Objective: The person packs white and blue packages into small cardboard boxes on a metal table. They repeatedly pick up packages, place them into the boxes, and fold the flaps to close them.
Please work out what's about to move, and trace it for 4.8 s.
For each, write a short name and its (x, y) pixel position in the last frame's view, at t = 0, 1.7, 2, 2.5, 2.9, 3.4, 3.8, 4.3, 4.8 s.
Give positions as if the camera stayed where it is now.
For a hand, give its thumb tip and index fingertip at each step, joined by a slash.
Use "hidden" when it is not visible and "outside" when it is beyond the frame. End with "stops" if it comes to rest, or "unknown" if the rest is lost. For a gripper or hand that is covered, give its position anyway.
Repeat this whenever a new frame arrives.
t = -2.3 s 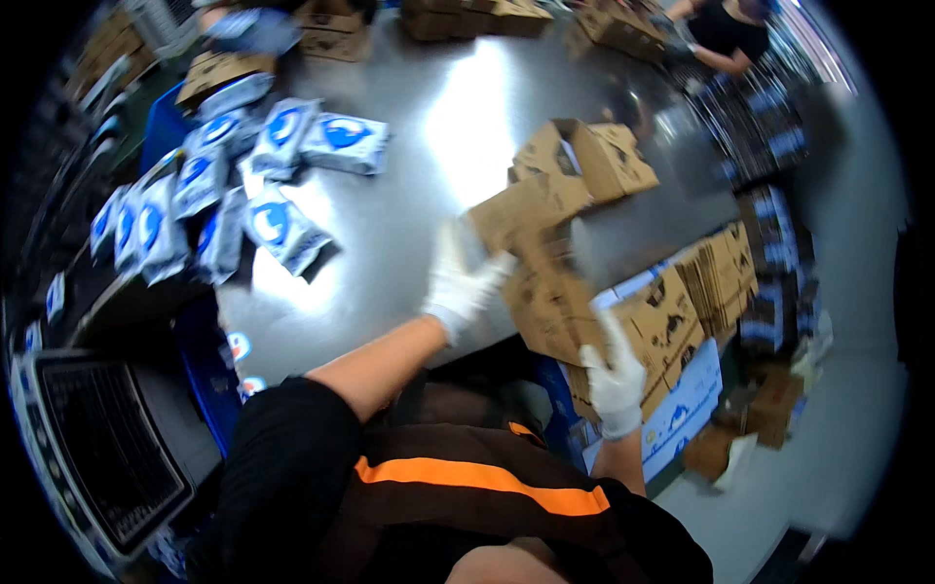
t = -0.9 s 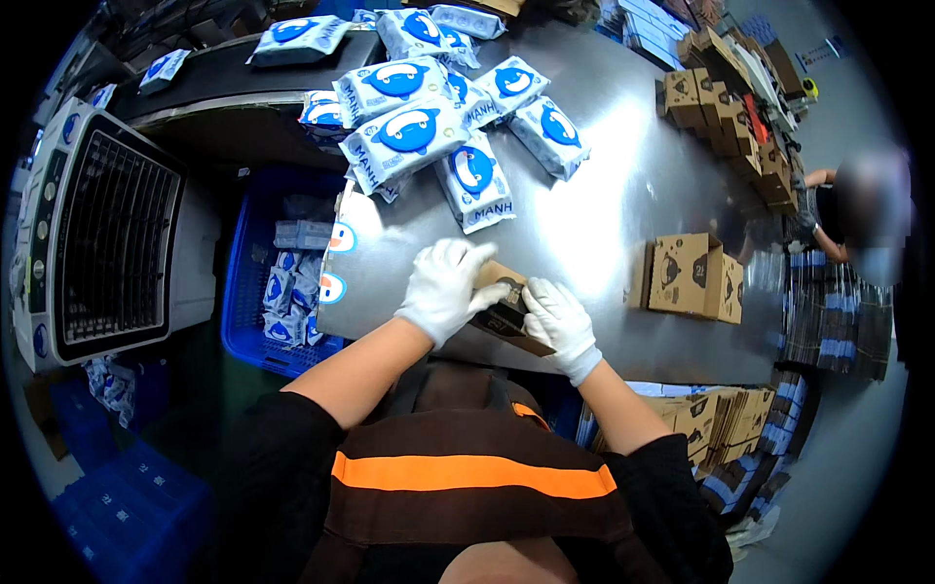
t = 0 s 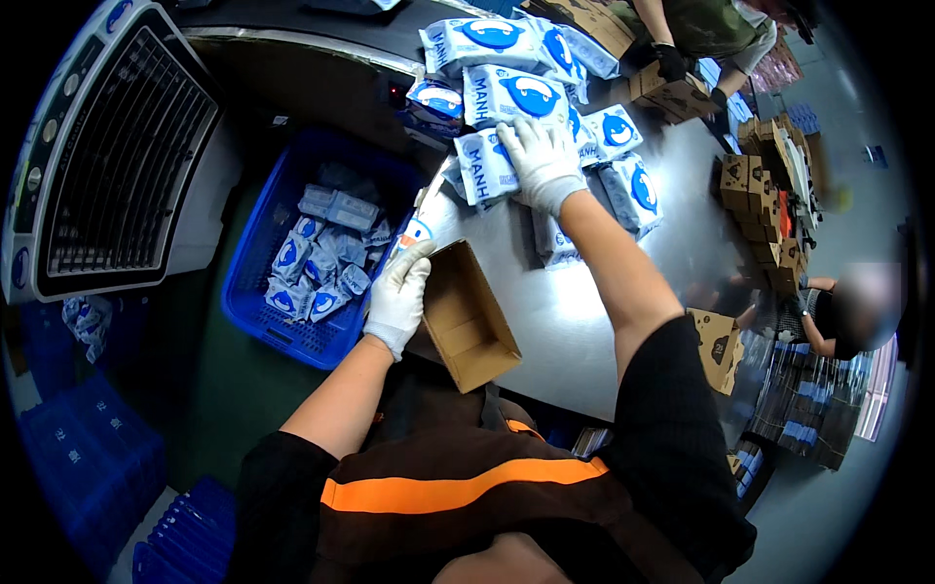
small brown cardboard box: (467, 314) (683, 327) stops
small brown cardboard box: hidden (652, 476) (680, 424) (577, 350) (542, 347) (490, 296) (474, 322) (537, 340) (568, 360)
white and blue wipes package: (504, 161) (704, 339) stops
white and blue wipes package: (555, 238) (555, 238) (555, 238) (555, 238) (555, 238) (555, 238) (552, 257) (633, 338) (568, 361)
left hand: (421, 261)/(423, 248) (654, 476)/(657, 447) (689, 407)/(678, 351) (558, 317)/(551, 317) (557, 321)/(529, 274) (424, 252)/(424, 240) (450, 247)/(447, 239) (530, 274)/(529, 266) (541, 297)/(537, 296)
right hand: (510, 185)/(494, 123) (645, 511)/(642, 515) (665, 483)/(682, 476) (641, 336)/(658, 320) (563, 377)/(563, 360) (490, 358)/(493, 340) (556, 229)/(609, 225) (655, 358)/(637, 313) (588, 378)/(589, 355)

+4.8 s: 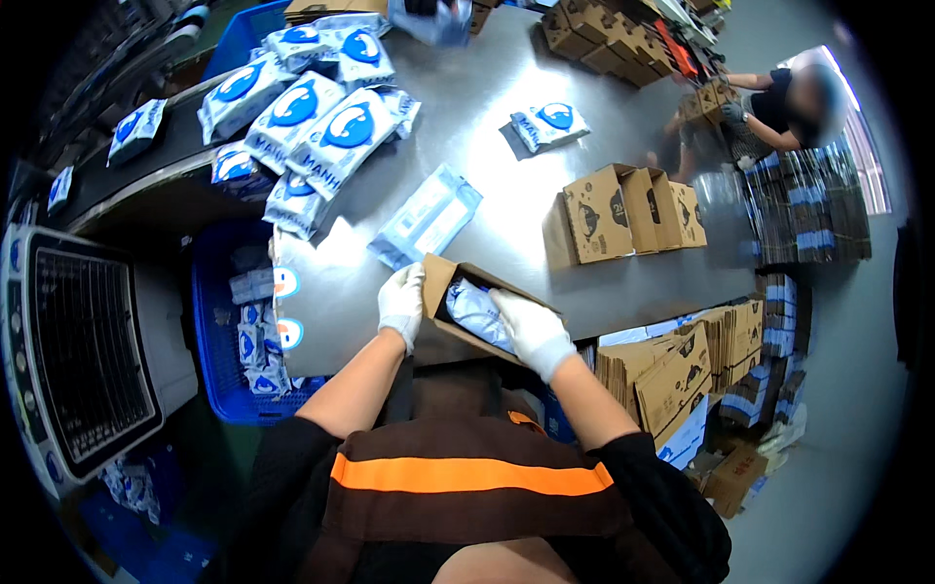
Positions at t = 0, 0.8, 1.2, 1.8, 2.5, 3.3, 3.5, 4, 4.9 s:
small brown cardboard box: (482, 310) (605, 212) (667, 222) (667, 222) (667, 222) hidden hidden hidden hidden
small brown cardboard box: (672, 383) (682, 367) (676, 380) (550, 301) (436, 333) (341, 328) (378, 310) (450, 294) (575, 283)
white and blue wipes package: (479, 311) (618, 214) hidden hidden hidden hidden hidden hidden hidden
white and blue wipes package: (427, 216) (427, 216) (427, 216) (427, 216) (427, 216) (427, 216) (423, 234) (508, 225) (572, 280)
left hand: (418, 265)/(422, 265) (632, 225)/(582, 211) (672, 380)/(660, 337) (495, 284)/(488, 287) (434, 314)/(411, 280) (292, 291)/(296, 279) (337, 268)/(343, 250) (414, 238)/(414, 228) (549, 238)/(541, 226)
right hand: (501, 318)/(493, 295) (681, 391)/(692, 382) (660, 434)/(653, 439) (582, 311)/(587, 289) (471, 353)/(461, 335) (381, 244)/(355, 216) (448, 257)/(421, 199) (513, 255)/(515, 208) (561, 319)/(567, 299)

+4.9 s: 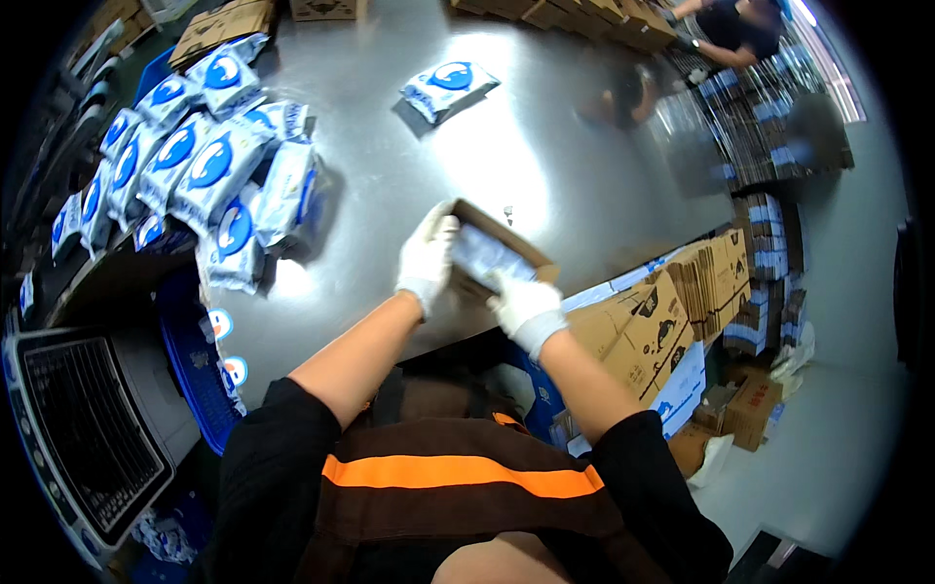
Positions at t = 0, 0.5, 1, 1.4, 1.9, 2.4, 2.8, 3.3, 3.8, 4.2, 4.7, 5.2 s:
small brown cardboard box: (497, 260) (593, 201) stops
small brown cardboard box: (636, 336) (641, 329) (615, 299) (439, 286) (362, 291) (351, 309) (270, 328) (278, 345) (390, 315) (425, 251) (572, 199) (586, 203)
small brown cardboard box: hidden hidden hidden hidden hidden hidden hidden hidden hidden (622, 315) (641, 307) (678, 310)
white and blue wipes package: (489, 258) (610, 198) (610, 198) (610, 198) (610, 198) (610, 198) (610, 198) (610, 198) (610, 198) (610, 198) (610, 198) hidden
white and blue wipes package: (288, 193) (288, 193) (288, 193) (288, 193) (288, 193) (288, 193) (288, 193) (336, 207) (405, 249) (413, 259) (572, 205) (612, 191)
left hand: (453, 217)/(448, 204) (623, 331)/(616, 301) (583, 287)/(545, 216) (385, 273)/(383, 269) (315, 270)/(308, 277) (339, 258)/(304, 237) (232, 319)/(243, 296) (247, 304)/(251, 294) (344, 244)/(348, 234) (380, 206)/(381, 201) (589, 215)/(536, 199) (598, 293)/(581, 235)
right hand: (491, 302)/(497, 277) (669, 277)/(698, 264) (626, 377)/(641, 358) (502, 241)/(539, 207) (436, 250)/(477, 195) (422, 270)/(405, 272) (294, 373)/(295, 347) (358, 219)/(342, 179) (404, 302)/(430, 216) (425, 316)/(427, 273) (637, 318)/(649, 306) (650, 366)/(658, 352)

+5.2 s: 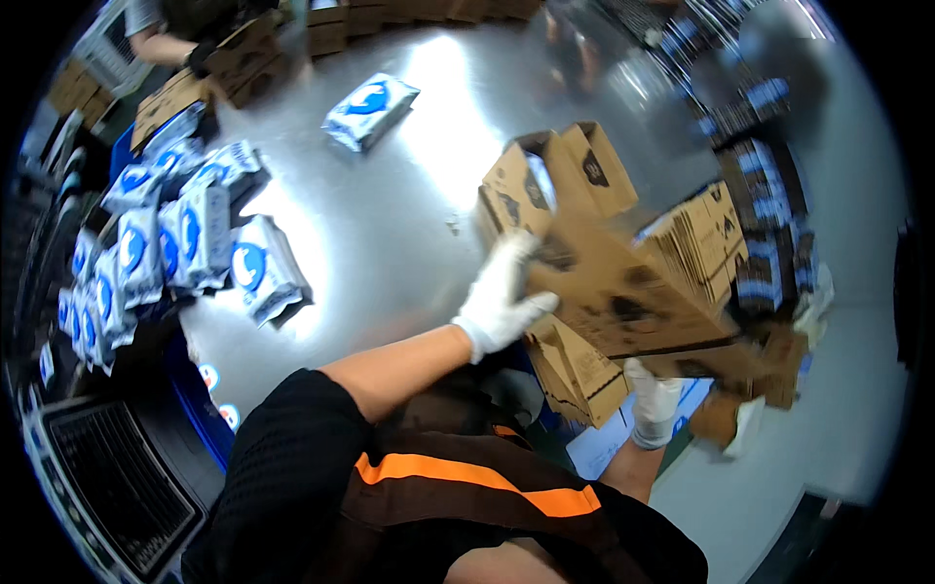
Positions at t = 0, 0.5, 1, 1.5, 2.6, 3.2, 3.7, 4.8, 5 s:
small brown cardboard box: (636, 299) (328, 340) (294, 352) (284, 381) (315, 336) (390, 302) (492, 224) stops
small brown cardboard box: hidden hidden hidden hidden hidden (616, 325) (616, 325) (327, 309) (327, 302)
white and blue wipes package: (206, 234) (206, 234) (206, 234) (206, 234) (355, 254) (377, 315) (505, 211) hidden hidden
left hand: (546, 295)/(519, 235) (322, 323)/(317, 325) (274, 334)/(275, 342) (248, 337)/(240, 318) (267, 301)/(271, 287) (331, 262)/(336, 250) (543, 299)/(548, 269) (270, 316)/(277, 323) (256, 302)/(263, 307)
right hand: (626, 361)/(633, 343) (400, 311)/(402, 304) (354, 329)/(374, 271) (342, 332)/(337, 338) (381, 289)/(367, 221) (392, 355)/(390, 327) (595, 276)/(615, 250) (357, 283)/(364, 235) (349, 254)/(401, 196)

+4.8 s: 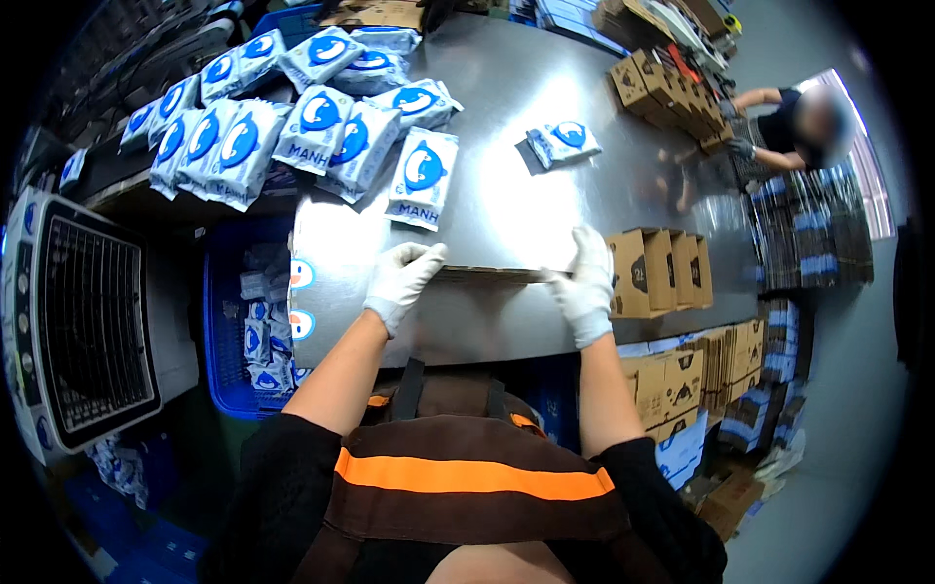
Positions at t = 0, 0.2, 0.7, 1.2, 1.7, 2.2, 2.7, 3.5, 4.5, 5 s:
small brown cardboard box: (494, 273) (491, 268) (485, 290) (399, 267) (381, 297) (425, 291) (511, 297) (642, 258) stops
small brown cardboard box: hidden hidden hidden hidden hidden hidden (656, 394) (656, 394) (655, 397) (683, 328)
white and blue wipes package: (424, 178) (424, 178) (424, 178) (424, 178) (434, 189) (563, 267) (499, 299) (641, 265) hidden hidden
white and blue wipes package: (562, 143) (562, 143) (562, 143) (562, 143) (562, 143) (562, 143) (562, 143) (562, 143) (408, 274) (327, 298)
left hand: (447, 251)/(442, 261) (443, 232)/(438, 240) (486, 265)/(465, 236) (325, 267)/(350, 255) (332, 242)/(335, 237) (378, 233)/(378, 230) (485, 242)/(474, 227) (593, 211)/(573, 219) (362, 307)/(373, 304) (361, 302)/(342, 263)
right hand: (538, 266)/(566, 234) (544, 241)/(592, 223) (495, 296)/(501, 265) (402, 307)/(401, 281) (393, 169)/(436, 125) (554, 259)/(576, 242) (517, 308)/(518, 271) (662, 447)/(672, 443) (657, 409)/(660, 431) (723, 369)/(740, 351)

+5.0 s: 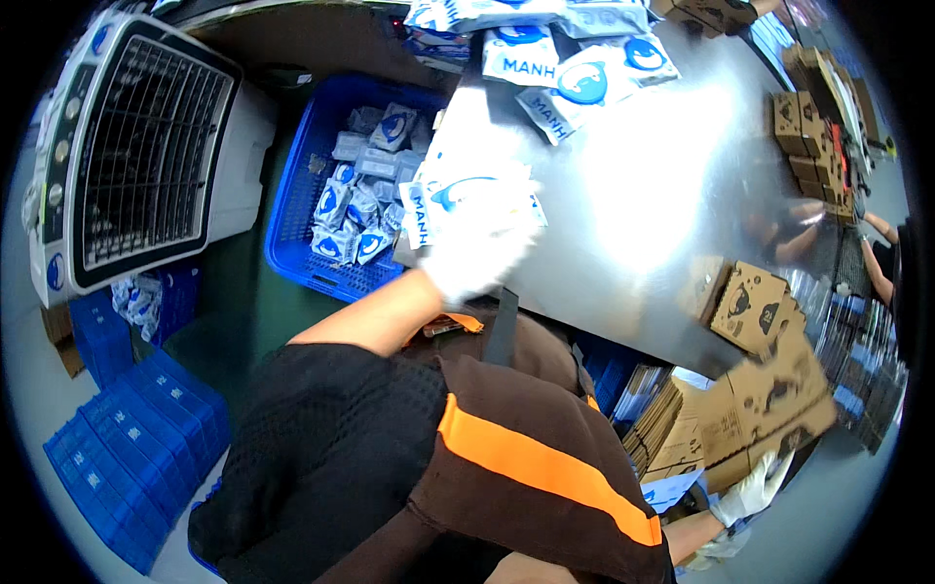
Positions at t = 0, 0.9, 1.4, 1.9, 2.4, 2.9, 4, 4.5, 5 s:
small brown cardboard box: (767, 401) (653, 294) (645, 307) (615, 264) (602, 269) (628, 287) (726, 316) (753, 329) (753, 329)
small brown cardboard box: hidden hidden hidden hidden hidden hidden (710, 429) (696, 440) (699, 366)
white and blue wipes package: (576, 91) (576, 91) (576, 91) (576, 91) (587, 139) (722, 274) (734, 317) (765, 343) (765, 343)
left hand: (532, 234)/(523, 180) (632, 254)/(623, 242) (657, 249)/(637, 217) (614, 196)/(595, 175) (605, 201)/(607, 196) (645, 215)/(649, 205) (700, 288)/(696, 267) (685, 422)/(697, 394) (721, 320)/(717, 272)
right hand: (765, 450)/(782, 443) (686, 306)/(708, 273) (680, 290)/(669, 283) (572, 315)/(587, 294) (597, 165)/(590, 109) (708, 299)/(721, 253) (702, 339)/(709, 328) (696, 460)/(693, 461) (677, 420)/(690, 408)

